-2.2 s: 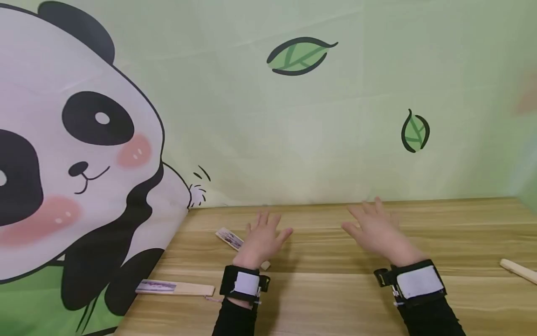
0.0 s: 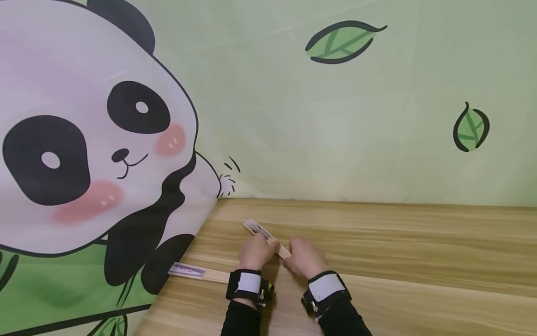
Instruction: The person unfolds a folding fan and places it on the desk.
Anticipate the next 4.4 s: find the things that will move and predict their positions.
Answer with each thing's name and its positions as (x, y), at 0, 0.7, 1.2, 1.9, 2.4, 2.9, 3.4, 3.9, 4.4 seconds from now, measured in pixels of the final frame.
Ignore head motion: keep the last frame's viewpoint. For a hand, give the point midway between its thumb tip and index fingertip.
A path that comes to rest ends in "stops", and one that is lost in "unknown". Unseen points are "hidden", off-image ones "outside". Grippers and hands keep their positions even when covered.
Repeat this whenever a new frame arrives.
folding fan with birds and blossoms: (269, 239) (272, 240) (275, 239) (293, 226) (334, 233) (380, 235) (394, 215) (380, 218) (374, 221)
left hand: (270, 241) (273, 243) (278, 243) (304, 225) (338, 228) (368, 221) (373, 209) (366, 215) (367, 217)
right hand: (284, 252) (288, 256) (290, 255) (313, 245) (353, 258) (367, 234) (376, 211) (367, 214) (366, 211)

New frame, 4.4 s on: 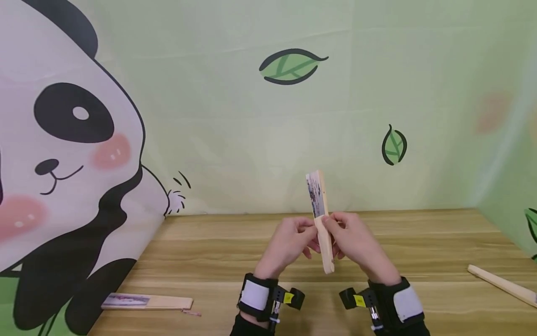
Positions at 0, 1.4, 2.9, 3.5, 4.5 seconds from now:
folding fan with birds and blossoms: (321, 221) (323, 210) (323, 205) (325, 204) (326, 196)
left hand: (315, 224) (312, 220) (307, 217) (303, 214) (299, 210)
right hand: (314, 218) (324, 211) (332, 208) (337, 207) (342, 201)

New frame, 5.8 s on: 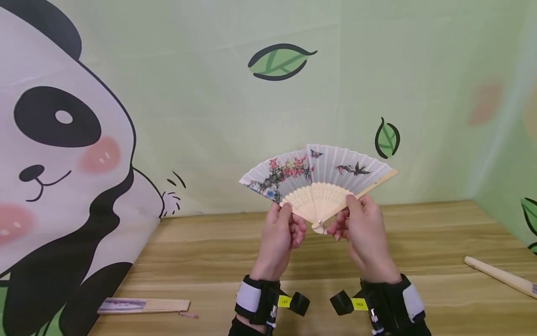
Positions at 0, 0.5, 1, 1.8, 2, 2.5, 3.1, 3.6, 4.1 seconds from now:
folding fan with birds and blossoms: (318, 186) (318, 184) (317, 181) (318, 179) (319, 178) (321, 176) (323, 175) (320, 176) (284, 192)
left hand: (287, 202) (285, 200) (282, 201) (283, 200) (283, 198) (283, 199) (284, 201) (283, 201) (253, 212)
right hand: (337, 196) (337, 193) (339, 195) (343, 193) (344, 192) (346, 192) (349, 191) (347, 193) (309, 206)

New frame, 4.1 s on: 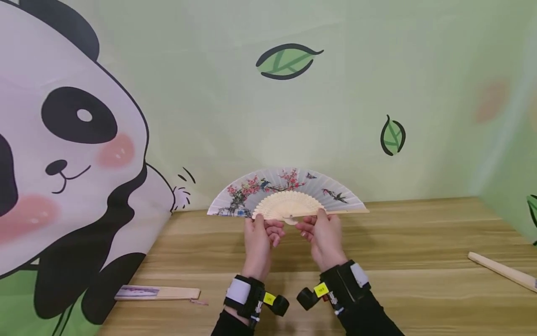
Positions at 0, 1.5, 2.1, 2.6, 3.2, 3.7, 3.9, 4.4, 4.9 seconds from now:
folding fan with birds and blossoms: (289, 193) (226, 237) stops
pink floral folding fan with tassel: (158, 293) (158, 293) (158, 293) (158, 293) (158, 298) (160, 296) (162, 296) (159, 291) (171, 273)
left hand: (260, 211) (205, 251) (198, 249) (185, 260) (168, 286) (170, 290) (171, 291) (171, 289) (182, 271)
right hand: (312, 207) (243, 242) (243, 244) (218, 252) (181, 286) (185, 290) (185, 290) (175, 295) (185, 288)

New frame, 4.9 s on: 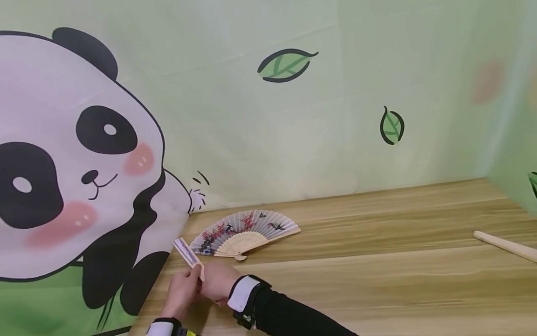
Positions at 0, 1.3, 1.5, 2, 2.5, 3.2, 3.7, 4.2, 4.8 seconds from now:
pink floral folding fan with tassel: (195, 263) (326, 206) (341, 203) (344, 200) (337, 200) (340, 204) (341, 200) (339, 198) (336, 194)
left hand: (204, 265) (322, 211) (334, 207) (337, 209) (328, 209) (332, 212) (331, 211) (332, 209) (328, 202)
right hand: (208, 279) (319, 212) (331, 210) (335, 204) (329, 205) (331, 208) (334, 205) (336, 203) (333, 198)

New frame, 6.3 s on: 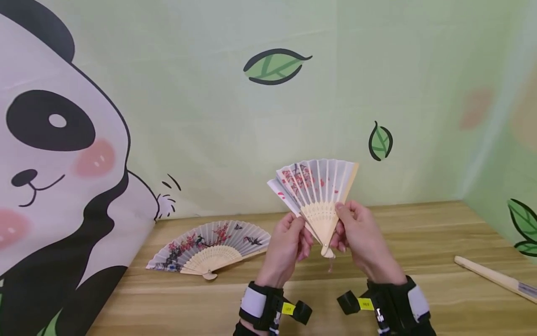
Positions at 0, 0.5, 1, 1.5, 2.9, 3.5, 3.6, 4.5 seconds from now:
pink floral folding fan with tassel: (318, 205) (319, 203) (318, 201) (317, 199) (315, 194) stops
left hand: (300, 216) (299, 214) (297, 213) (295, 212) (290, 207) (287, 207) stops

